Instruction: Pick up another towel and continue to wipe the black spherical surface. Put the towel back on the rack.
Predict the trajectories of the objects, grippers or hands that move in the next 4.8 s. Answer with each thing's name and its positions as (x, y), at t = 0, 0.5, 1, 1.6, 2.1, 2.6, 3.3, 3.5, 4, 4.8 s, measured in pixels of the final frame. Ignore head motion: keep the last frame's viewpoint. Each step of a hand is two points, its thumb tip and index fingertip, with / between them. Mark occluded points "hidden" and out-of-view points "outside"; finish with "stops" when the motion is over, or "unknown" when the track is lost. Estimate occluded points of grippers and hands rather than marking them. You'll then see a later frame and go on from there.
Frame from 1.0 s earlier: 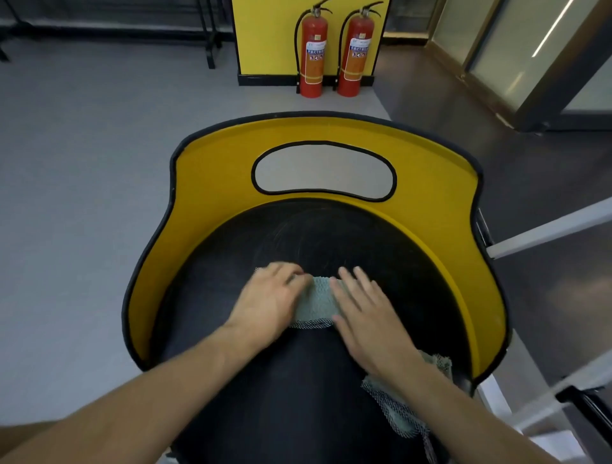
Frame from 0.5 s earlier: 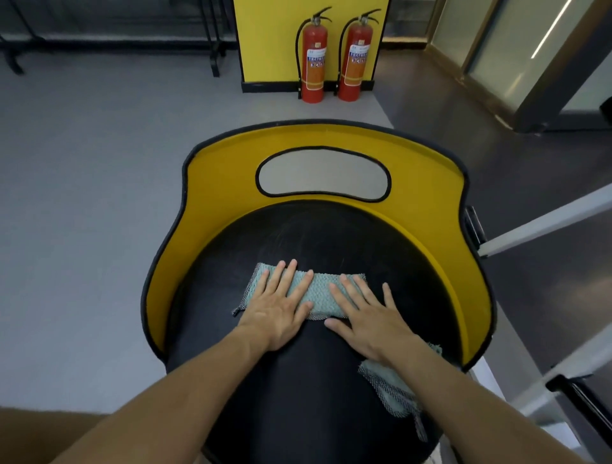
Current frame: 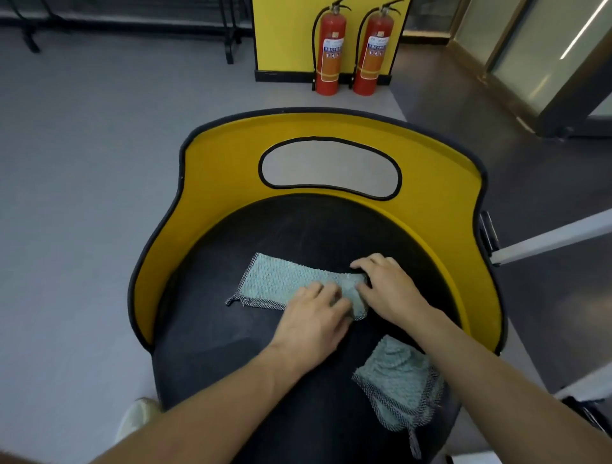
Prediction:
light green towel: (300, 287) (282, 281) (262, 279) (275, 285) (479, 210) outside outside outside hidden hidden
light green towel: (399, 383) (399, 383) (399, 383) (399, 383) (399, 383) (399, 383) (399, 383) (399, 383) (399, 383) (338, 332)
left hand: (349, 321)/(343, 312) (294, 280)/(288, 285) (253, 285)/(259, 263) (269, 269)/(266, 262) (449, 184)/(455, 184) outside outside outside (373, 307)/(371, 289) (322, 303)/(320, 304)
right hand: (357, 280)/(351, 261) (316, 257)/(319, 256) (272, 293)/(266, 264) (288, 273)/(292, 261) (504, 214)/(508, 206) outside outside outside (423, 319)/(412, 292) (337, 326)/(344, 315)

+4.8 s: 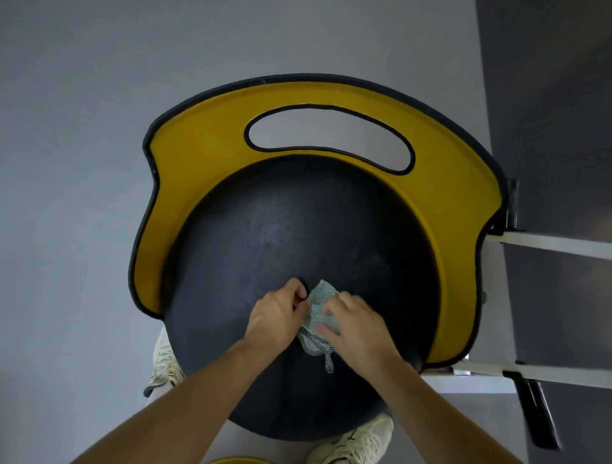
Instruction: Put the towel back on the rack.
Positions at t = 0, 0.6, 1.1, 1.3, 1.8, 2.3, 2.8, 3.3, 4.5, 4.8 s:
light green towel: (319, 319) (321, 310) (310, 309) (304, 304) (304, 295) (303, 290) (286, 285) (263, 275) (267, 283) (263, 282)
left hand: (306, 299)/(304, 299) (294, 326)/(299, 323) (297, 299)/(295, 311) (290, 290)/(285, 301) (241, 255)/(244, 259) (269, 312)/(272, 275) (272, 318)/(293, 309) (274, 299)/(277, 300) (253, 280)/(264, 261) (258, 272)/(261, 261)
right hand: (315, 324)/(325, 312) (314, 322)/(317, 325) (297, 311)/(304, 306) (305, 299)/(301, 297) (372, 278)/(368, 275) (328, 317)/(331, 282) (338, 297)/(344, 289) (299, 267)/(295, 261) (286, 298)/(286, 285) (281, 285)/(299, 255)

